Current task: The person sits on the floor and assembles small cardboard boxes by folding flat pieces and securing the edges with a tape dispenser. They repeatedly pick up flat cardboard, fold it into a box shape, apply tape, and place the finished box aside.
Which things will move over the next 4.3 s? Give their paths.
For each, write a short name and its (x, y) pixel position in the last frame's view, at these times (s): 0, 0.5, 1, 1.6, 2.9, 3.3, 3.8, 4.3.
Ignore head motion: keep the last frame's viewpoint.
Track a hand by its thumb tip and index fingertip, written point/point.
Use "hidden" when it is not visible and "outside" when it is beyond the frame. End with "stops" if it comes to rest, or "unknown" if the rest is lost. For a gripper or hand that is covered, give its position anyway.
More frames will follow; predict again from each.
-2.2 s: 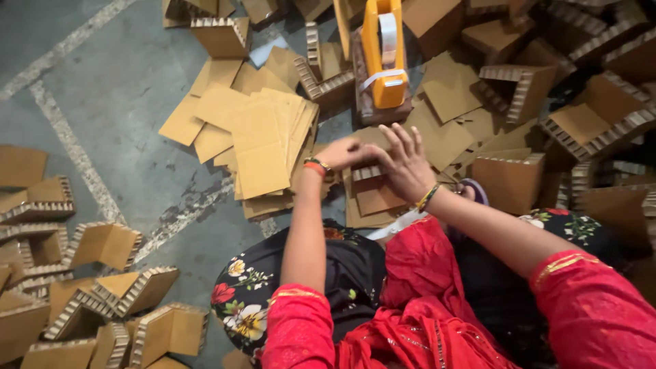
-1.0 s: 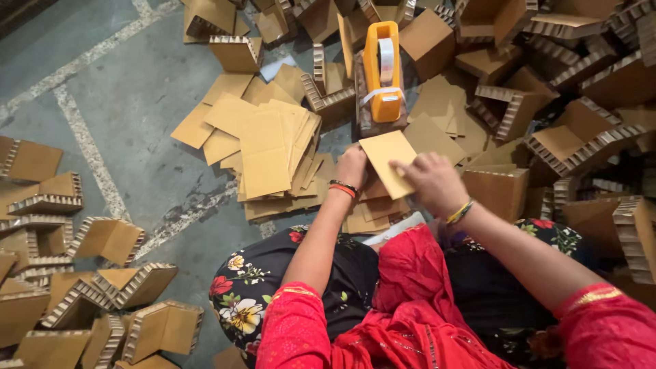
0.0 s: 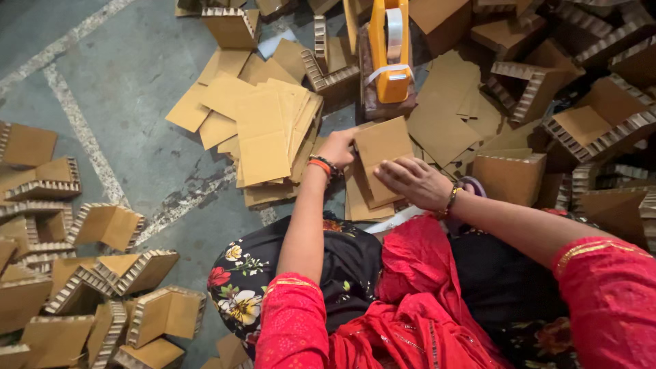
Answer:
L-shaped honeycomb cardboard piece: (377, 169) (383, 155) (386, 151) (395, 146) (373, 109) (369, 119) (388, 145) (388, 140)
thin flat cardboard sheet: (386, 159) (385, 164) (384, 162) (386, 163) (375, 120) (366, 123) (385, 156) (385, 152)
left hand: (356, 151)/(365, 132) (371, 165)/(382, 135) (372, 148)/(378, 130) (376, 131)/(388, 120) (355, 124)/(339, 115) (364, 169)/(355, 169) (368, 169)/(368, 106) (369, 135)/(376, 114)
right hand: (402, 189)/(377, 171) (376, 194)/(374, 167) (413, 70)/(416, 72) (402, 140)/(407, 154) (413, 105)/(399, 112) (395, 123)/(397, 97) (412, 137)/(407, 120) (421, 99)/(421, 78)

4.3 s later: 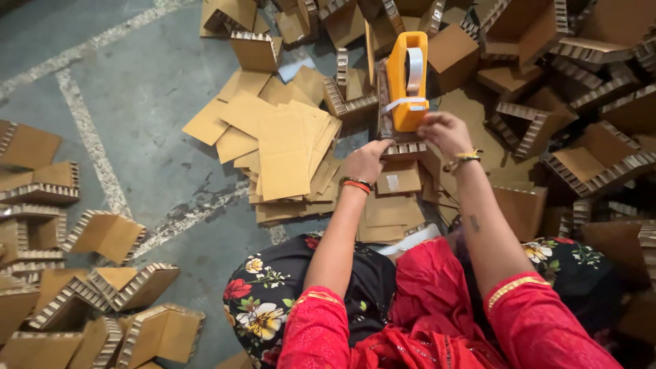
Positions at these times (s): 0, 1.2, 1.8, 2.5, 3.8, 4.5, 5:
L-shaped honeycomb cardboard piece: (401, 166) (398, 165) (408, 164) (398, 159) (402, 163) (425, 173) hidden
creased flat cardboard sheet: hidden hidden (414, 150) hidden hidden (424, 170) hidden
left hand: (382, 161)/(390, 142) (381, 154)/(398, 142) (405, 170)/(411, 152) (383, 162)/(386, 141) (389, 160)/(392, 139) (380, 157)/(395, 140) (368, 167)/(358, 141)
right hand: (429, 130)/(429, 112) (409, 118)/(411, 120) (428, 132)/(425, 130) (416, 90)/(416, 93) (406, 125)/(410, 125) (429, 158)/(425, 158) (503, 124)/(520, 100)

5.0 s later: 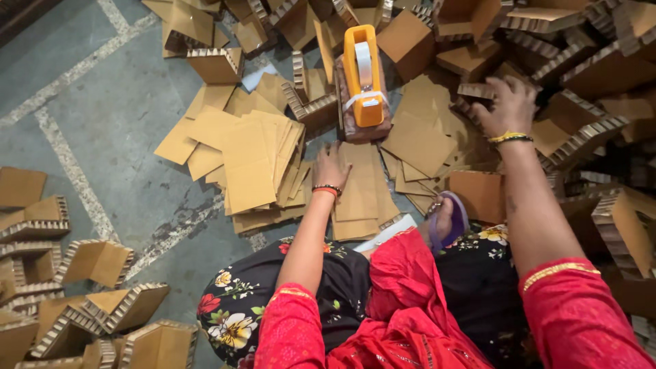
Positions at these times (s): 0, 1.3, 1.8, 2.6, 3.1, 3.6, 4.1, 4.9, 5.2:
L-shaped honeycomb cardboard piece: (488, 105) (357, 204) (360, 192) (367, 187) (368, 180) (368, 172) (365, 174) (370, 170) (369, 164)
thin flat cardboard sheet: (420, 141) (420, 141) (420, 141) (365, 168) (371, 178) (364, 175) (370, 183) stops
left hand: (350, 164)/(336, 140) (357, 170)/(343, 163) (344, 187)/(339, 161) (355, 157)/(350, 152) (359, 156)/(358, 153) (360, 155)/(356, 148) (355, 163)/(361, 147) (349, 165)/(363, 146) (347, 167)/(361, 144)
right hand: (477, 106)/(490, 79) (366, 190)/(350, 175) (359, 177)/(358, 151) (394, 170)/(386, 167) (366, 182)/(362, 146) (378, 186)/(376, 184) (382, 202)/(362, 179) (380, 190)/(372, 178) (369, 167)/(377, 128)

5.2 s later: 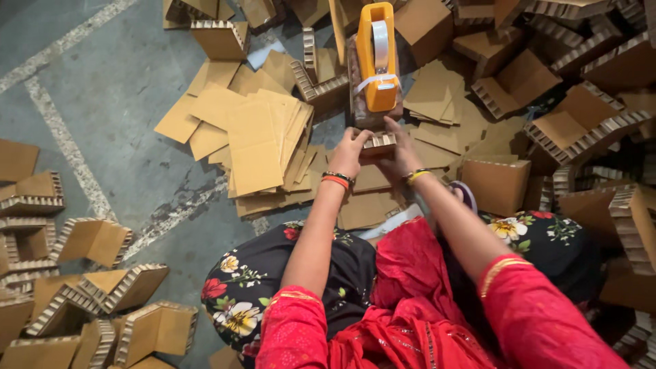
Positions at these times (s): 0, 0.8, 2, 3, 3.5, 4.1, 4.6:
L-shaped honeycomb cardboard piece: (377, 156) (382, 160) (390, 153) (364, 122) (382, 147) (390, 143) (388, 140)
thin flat cardboard sheet: (375, 172) (381, 173) (388, 165) (359, 129) (382, 160) stops
left hand: (354, 157)/(370, 135) (371, 139)/(369, 132) (370, 141)/(385, 125) (361, 149)/(341, 139) (370, 143)/(374, 118) (374, 139)/(378, 117) (374, 138)/(375, 114)
right hand: (376, 159)/(387, 118) (391, 122)/(394, 107) (388, 107)/(392, 101) (378, 140)/(383, 105) (388, 128)/(389, 111) (397, 129)/(399, 135) (395, 128)/(399, 142)

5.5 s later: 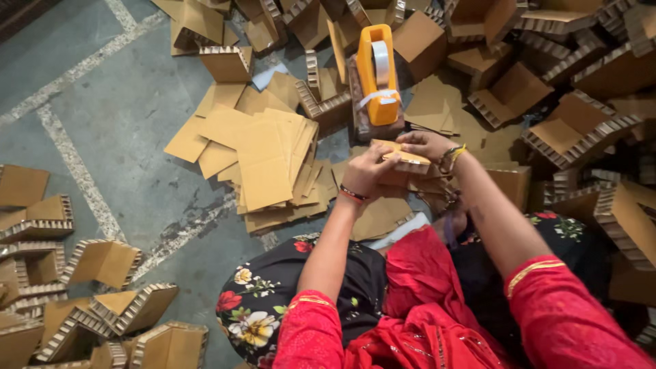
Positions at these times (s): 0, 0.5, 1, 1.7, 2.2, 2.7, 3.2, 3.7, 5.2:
L-shaped honeycomb cardboard piece: (398, 166) (379, 149) (385, 160) (395, 154) (391, 154) (429, 154) hidden hidden hidden
L-shaped honeycomb cardboard piece: (482, 18) (482, 18) (482, 18) (482, 18) (482, 18) (482, 18) (493, 6) (538, 42) (378, 206)
creased flat cardboard sheet: (400, 154) hidden hidden hidden hidden (430, 149) hidden hidden hidden
creased flat cardboard sheet: (377, 213) (377, 213) (377, 213) (377, 213) (377, 213) (377, 213) (377, 213) (379, 180) (366, 180)
left hand: (385, 172)/(396, 155) (362, 154)/(374, 126) (370, 161)/(370, 126) (376, 153)/(377, 137) (374, 154)/(376, 141) (398, 172)/(401, 153) (346, 178)/(339, 150) (365, 171)/(348, 149) (366, 158)/(361, 143)
right hand: (402, 147)/(398, 144) (378, 157)/(379, 136) (392, 93)/(398, 94) (401, 160)/(413, 148) (393, 129)/(396, 127) (435, 121)/(429, 130) (498, 22)/outside (528, 47)/(531, 40) (388, 198)/(369, 188)

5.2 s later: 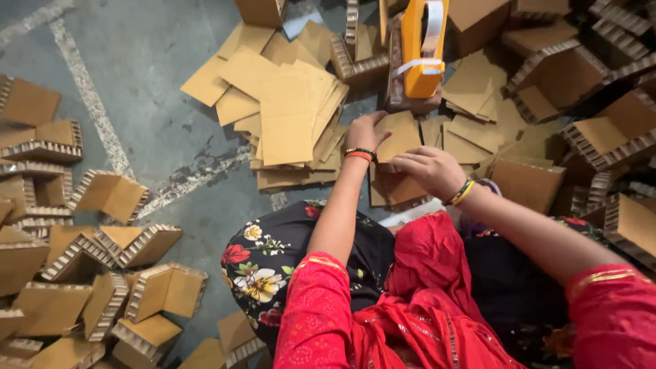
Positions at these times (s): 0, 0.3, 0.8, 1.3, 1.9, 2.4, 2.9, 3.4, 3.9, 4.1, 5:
L-shaped honeycomb cardboard piece: (400, 179) (402, 175) (407, 163) (415, 153) (410, 152) (400, 165) (406, 163) (410, 141) (413, 138) stops
thin flat cardboard sheet: (472, 87) (472, 87) (471, 73) (472, 67) (491, 99) (424, 137) (409, 171) (411, 152) stops
creased flat cardboard sheet: (398, 149) (407, 153) (425, 169) hidden hidden hidden hidden hidden hidden hidden (421, 119)
left hand: (390, 130)/(387, 113) (397, 152)/(388, 155) (376, 156)/(396, 138) (384, 151)/(404, 134) (383, 141)/(398, 128) (392, 139)/(390, 135) (390, 170)/(401, 138) (386, 133)/(395, 119) (392, 128)/(412, 111) (396, 126)/(407, 109) (406, 128)/(413, 117)
right hand: (409, 174)/(391, 161) (401, 169)/(390, 157) (458, 91)/(451, 88) (431, 95)/(436, 82) (475, 127)/(491, 97) (420, 177)/(424, 166) (397, 174)/(395, 169) (432, 134)/(441, 132) (434, 66)/(431, 77) (424, 125)/(422, 139) (424, 110)/(425, 107)

